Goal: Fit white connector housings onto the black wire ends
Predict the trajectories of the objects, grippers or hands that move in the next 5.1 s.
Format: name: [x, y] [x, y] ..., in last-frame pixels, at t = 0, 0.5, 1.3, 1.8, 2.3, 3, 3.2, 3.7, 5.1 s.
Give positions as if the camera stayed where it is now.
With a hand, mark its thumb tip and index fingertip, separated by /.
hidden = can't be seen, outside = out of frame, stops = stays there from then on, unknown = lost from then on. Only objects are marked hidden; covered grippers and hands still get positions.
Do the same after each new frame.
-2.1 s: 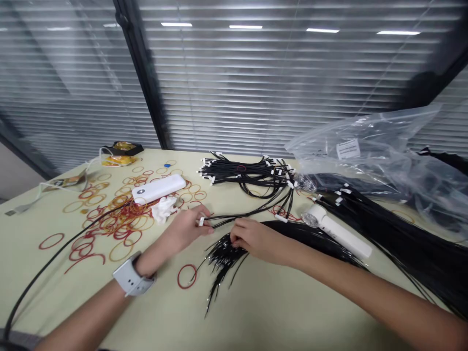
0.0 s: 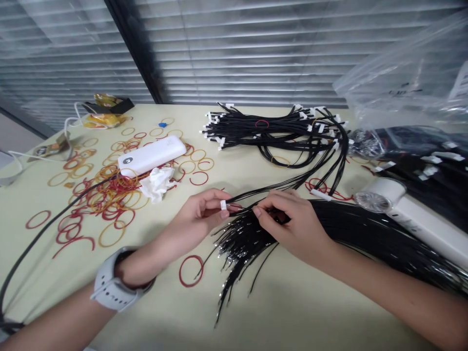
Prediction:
white connector housing with black wires: [224, 205] [224, 207] [231, 211] [232, 213] [232, 210] [229, 203] [231, 209] [232, 211] [237, 215]
left hand: [236, 212]/[234, 202] [235, 214]/[236, 203] [242, 218]/[242, 207] [243, 221]/[243, 210] [243, 218]/[243, 208] [242, 212]/[239, 201] [244, 218]/[245, 206] [244, 219]/[244, 207] [249, 223]/[248, 210]
right hand: [259, 209]/[262, 218] [260, 208]/[260, 216] [253, 213]/[255, 217] [251, 215]/[254, 220] [251, 219]/[249, 214] [273, 215]/[250, 201] [260, 213]/[247, 201] [259, 216]/[262, 214] [259, 217]/[268, 219]

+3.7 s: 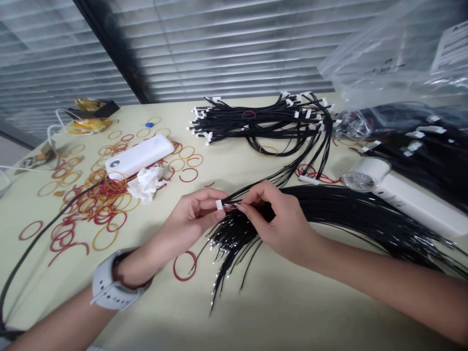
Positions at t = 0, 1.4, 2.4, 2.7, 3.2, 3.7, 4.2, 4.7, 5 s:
white connector housing with black wires: [219, 205] [224, 208] [224, 204] [225, 207] [226, 208] [228, 212] [223, 204] [224, 207] [228, 212]
left hand: [231, 212]/[231, 200] [236, 215]/[236, 202] [236, 213]/[236, 199] [237, 215]/[236, 202] [237, 215]/[238, 203] [239, 217]/[240, 205] [230, 208]/[231, 196] [234, 211]/[236, 201] [236, 215]/[239, 204]
right hand: [246, 207]/[248, 205] [246, 208]/[254, 209] [251, 205]/[253, 207] [247, 207]/[247, 201] [248, 206]/[248, 203] [247, 209]/[247, 215] [247, 213]/[235, 210] [247, 211]/[237, 207] [247, 215]/[237, 214]

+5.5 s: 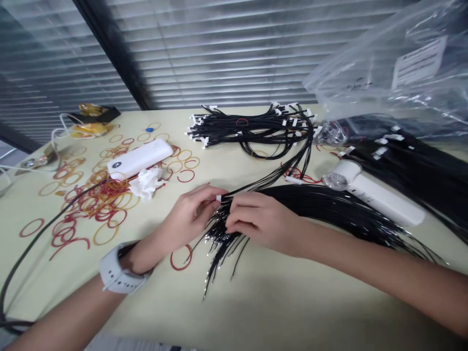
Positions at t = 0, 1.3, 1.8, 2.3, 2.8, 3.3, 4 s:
white connector housing with black wires: [219, 198] [216, 204] [218, 206] [222, 209] [216, 199] [220, 203] [223, 207]
left hand: [220, 202]/[228, 196] [224, 205]/[223, 200] [224, 208]/[224, 203] [226, 213]/[229, 204] [222, 201]/[222, 192] [226, 206]/[226, 197] [230, 210]/[230, 201]
right hand: [231, 222]/[233, 225] [243, 209]/[244, 215] [242, 213]/[244, 219] [239, 214]/[240, 218] [236, 219]/[230, 212] [241, 219]/[230, 222] [244, 213]/[240, 206]

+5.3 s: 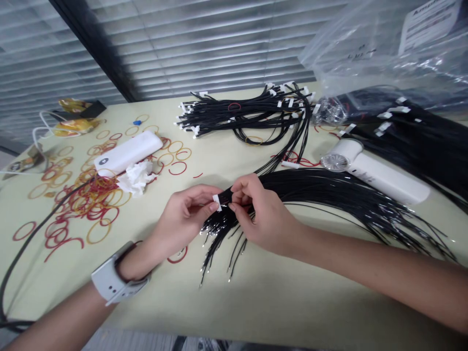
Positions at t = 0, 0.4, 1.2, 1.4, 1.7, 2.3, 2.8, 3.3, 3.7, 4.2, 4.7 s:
white connector housing with black wires: [217, 202] [218, 202] [218, 202] [219, 204] [220, 203] [219, 206] [206, 191] [199, 201] [200, 195] [205, 200] [205, 201]
left hand: [222, 204]/[225, 194] [222, 205]/[226, 196] [225, 203]/[226, 195] [226, 207]/[226, 196] [229, 205]/[228, 195] [218, 218]/[229, 195] [207, 195]/[210, 187] [202, 195]/[208, 201] [205, 196]/[212, 196] [208, 201]/[212, 204] [209, 201]/[215, 204]
right hand: [237, 207]/[235, 194] [238, 208]/[234, 196] [235, 205]/[234, 198] [236, 204]/[234, 203] [235, 211]/[230, 216] [232, 204]/[233, 204] [227, 231]/[228, 229] [237, 203]/[230, 207] [233, 202]/[225, 202] [234, 202]/[229, 204] [239, 201]/[235, 205]

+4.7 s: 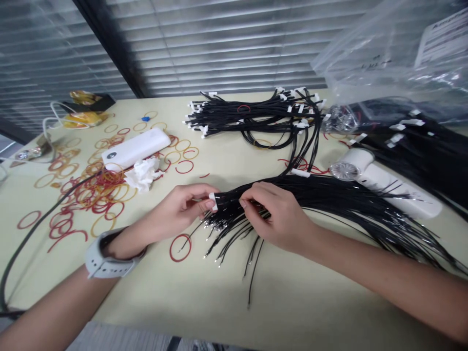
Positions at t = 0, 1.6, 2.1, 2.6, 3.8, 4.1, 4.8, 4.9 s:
white connector housing with black wires: [213, 201] [209, 191] [216, 200] [218, 203] [217, 205] [218, 207] stops
left hand: [217, 201]/[222, 204] [215, 191]/[218, 194] [221, 200]/[227, 198] [223, 204]/[231, 202] [223, 205]/[230, 206] stops
right hand: [248, 203]/[243, 207] [259, 200]/[243, 193] [241, 204]/[236, 201] [246, 203]/[240, 205] [246, 209]/[240, 211] [247, 209]/[240, 210] [246, 211]/[242, 215] [246, 211]/[241, 216]

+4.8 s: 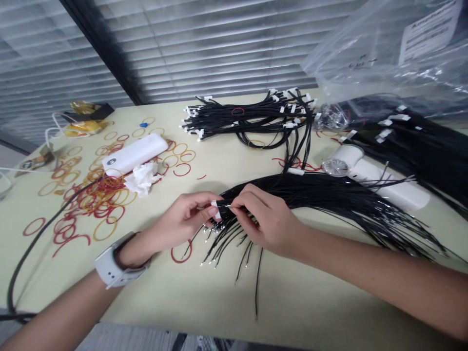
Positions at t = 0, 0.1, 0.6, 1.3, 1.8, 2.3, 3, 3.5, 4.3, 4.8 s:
left hand: [220, 208]/[227, 208] [219, 207]/[228, 207] [224, 215]/[229, 219] [220, 206]/[226, 204] [220, 209]/[227, 207] [221, 209]/[228, 208] [223, 213]/[228, 216] [221, 208]/[227, 207] [223, 209]/[228, 211] [224, 212]/[229, 213]
right hand: [239, 209]/[236, 213] [239, 209]/[236, 214] [237, 212]/[234, 217] [242, 204]/[230, 198] [241, 205]/[238, 198] [240, 206]/[238, 200] [241, 210]/[239, 213] [247, 203]/[232, 198] [241, 204]/[231, 203] [239, 205]/[232, 204]

